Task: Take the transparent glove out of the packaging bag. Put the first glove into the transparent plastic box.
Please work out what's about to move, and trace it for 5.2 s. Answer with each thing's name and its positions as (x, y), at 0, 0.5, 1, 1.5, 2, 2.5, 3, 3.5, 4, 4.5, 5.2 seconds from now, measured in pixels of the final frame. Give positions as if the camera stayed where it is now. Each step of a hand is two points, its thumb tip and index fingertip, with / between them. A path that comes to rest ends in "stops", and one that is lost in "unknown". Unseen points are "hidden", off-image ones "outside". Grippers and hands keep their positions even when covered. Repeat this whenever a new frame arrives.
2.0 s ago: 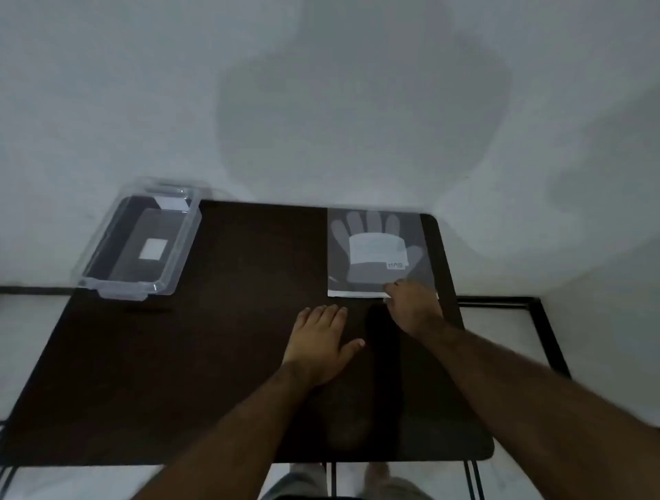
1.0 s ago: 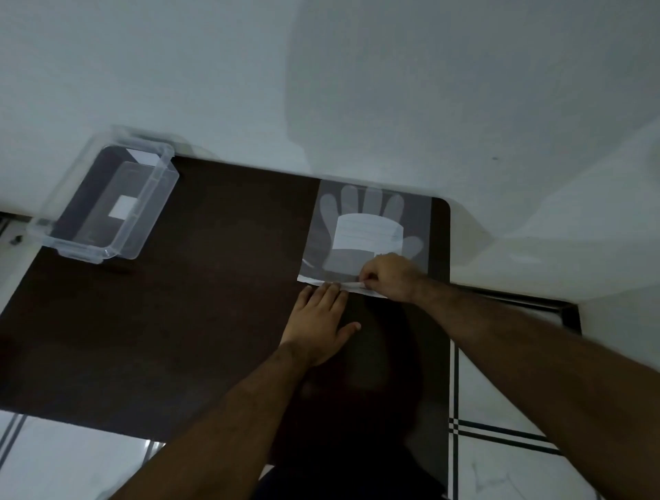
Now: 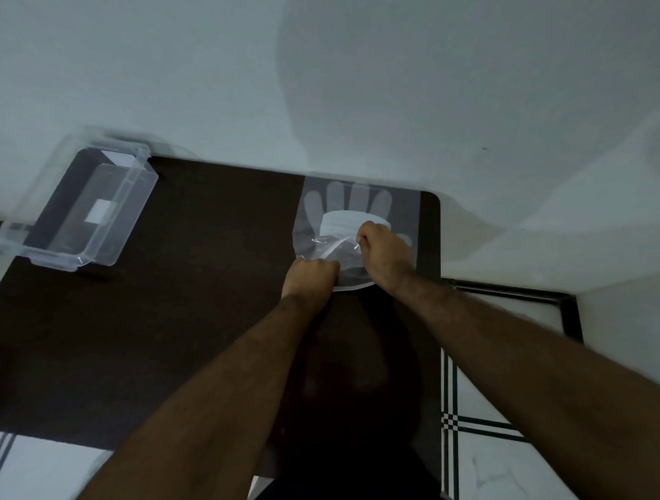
transparent plastic glove: (352, 225) (352, 225) (352, 227) (344, 237) (348, 291) (333, 362) (316, 370) (316, 371) (314, 375) (316, 376) (315, 370)
left hand: (329, 273)/(330, 270) (333, 279)/(330, 276) (334, 278)/(338, 257) (337, 283)/(335, 270) (343, 335)/(342, 328) (321, 421)/(320, 410) (292, 445)/(293, 438) (282, 454)/(291, 427) (234, 454)/(241, 436) (237, 435)/(245, 427) (272, 412)/(273, 405)
right hand: (360, 236)/(360, 241) (356, 245)/(359, 249) (346, 249)/(352, 248) (337, 256)/(338, 224) (332, 245)/(343, 228) (330, 277)/(332, 252) (322, 423)/(328, 409) (317, 422)/(323, 407) (270, 429)/(280, 420) (263, 423)/(269, 421) (276, 410)/(279, 413)

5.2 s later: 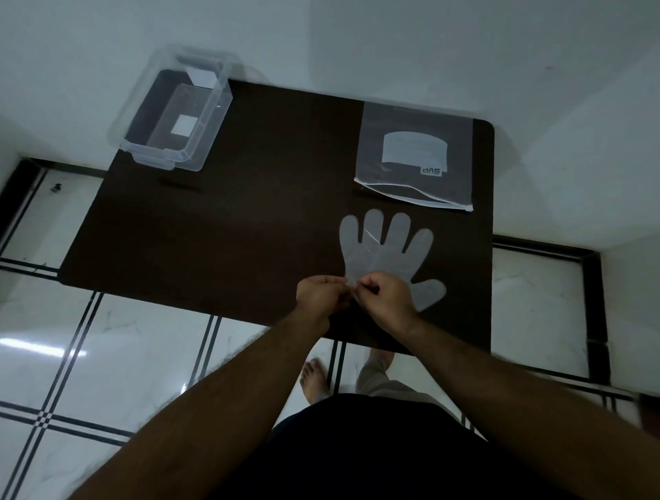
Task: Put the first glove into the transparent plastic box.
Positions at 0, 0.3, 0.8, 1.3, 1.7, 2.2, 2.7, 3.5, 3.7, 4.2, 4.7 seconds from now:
transparent plastic glove: (384, 261) (383, 260) (385, 255) (408, 251) (432, 234) (495, 188) (480, 121) (228, 69) (170, 55) outside (119, 25)
transparent plastic glove: hidden hidden (376, 293) (375, 272) (381, 269) (380, 263) stops
left hand: (348, 290)/(349, 285) (349, 291)/(351, 286) (370, 293)/(368, 283) (386, 294)/(396, 275) (394, 282)/(391, 275) (456, 173)/(465, 126) (462, 69)/(460, 62) (167, 12)/(172, 26) outside/(118, 5) outside (78, 18)/(86, 21)
right hand: (354, 286)/(355, 289) (362, 279)/(359, 281) (386, 266)/(383, 268) (438, 242)/(438, 240) (456, 206)/(455, 203) (490, 127)/(484, 116) (508, 58)/(519, 6) outside outside outside (131, 39)/(132, 36)

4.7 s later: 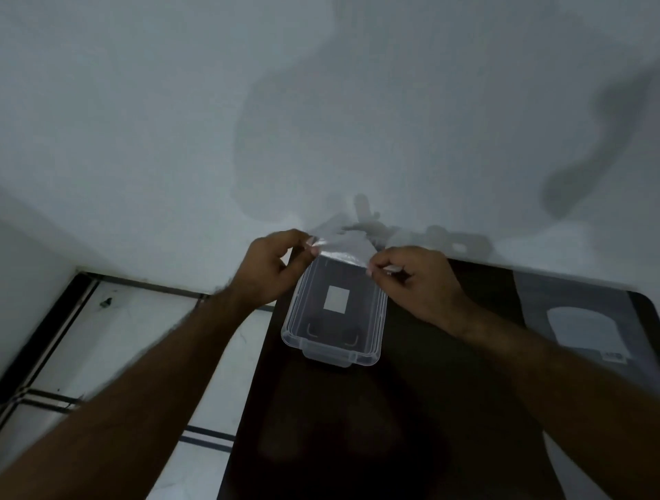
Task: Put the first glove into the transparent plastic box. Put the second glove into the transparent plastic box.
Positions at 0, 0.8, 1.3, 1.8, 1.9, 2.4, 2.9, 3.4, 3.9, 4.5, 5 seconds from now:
transparent plastic glove: (345, 245) (343, 287) (336, 290) (337, 291) (339, 291) (343, 302) (343, 302) (343, 302) (343, 302) (343, 302) hidden
transparent plastic glove: (572, 474) (572, 474) (572, 474) (572, 474) (572, 474) (572, 474) (581, 477) (578, 499) outside (574, 479) (451, 373)
left hand: (314, 246)/(314, 243) (307, 309)/(310, 307) (315, 325)/(308, 323) (318, 331)/(308, 327) (321, 325)/(307, 326) (430, 434)/(417, 431) outside outside outside outside (441, 404)/(442, 398)
right hand: (374, 270)/(369, 264) (336, 329)/(341, 329) (345, 323)/(343, 311) (349, 330)/(350, 316) (348, 329)/(350, 317) (463, 439)/(453, 430) outside outside outside outside (540, 392)/(535, 354)

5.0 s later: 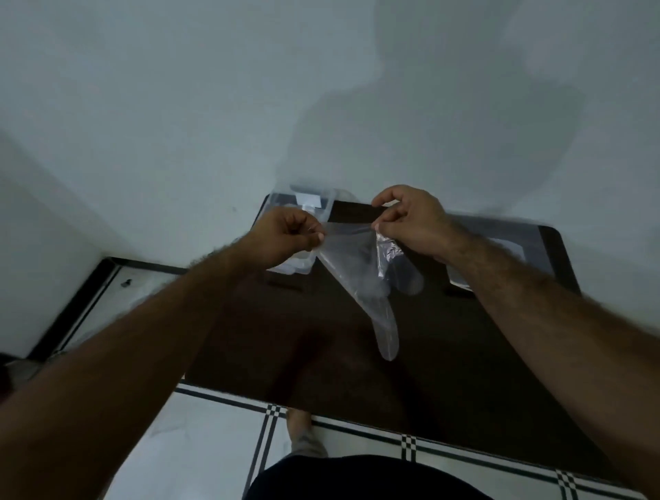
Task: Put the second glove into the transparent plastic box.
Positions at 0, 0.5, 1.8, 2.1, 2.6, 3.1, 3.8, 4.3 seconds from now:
transparent plastic glove: (366, 270) (279, 185) (281, 185) (282, 198) (281, 209) stops
left hand: (315, 240)/(317, 239) (273, 158)/(274, 160) (267, 224)/(267, 228) (269, 231)/(265, 234) (271, 238)/(266, 240) (276, 245)/(265, 249) (275, 241)/(269, 243) (274, 243)/(270, 243)
right hand: (379, 231)/(376, 207) (318, 150)/(315, 135) (300, 230)/(295, 223) (296, 240)/(292, 236) (295, 245)/(299, 239) (298, 252)/(298, 238) (292, 254)/(293, 242) (291, 252)/(296, 239)

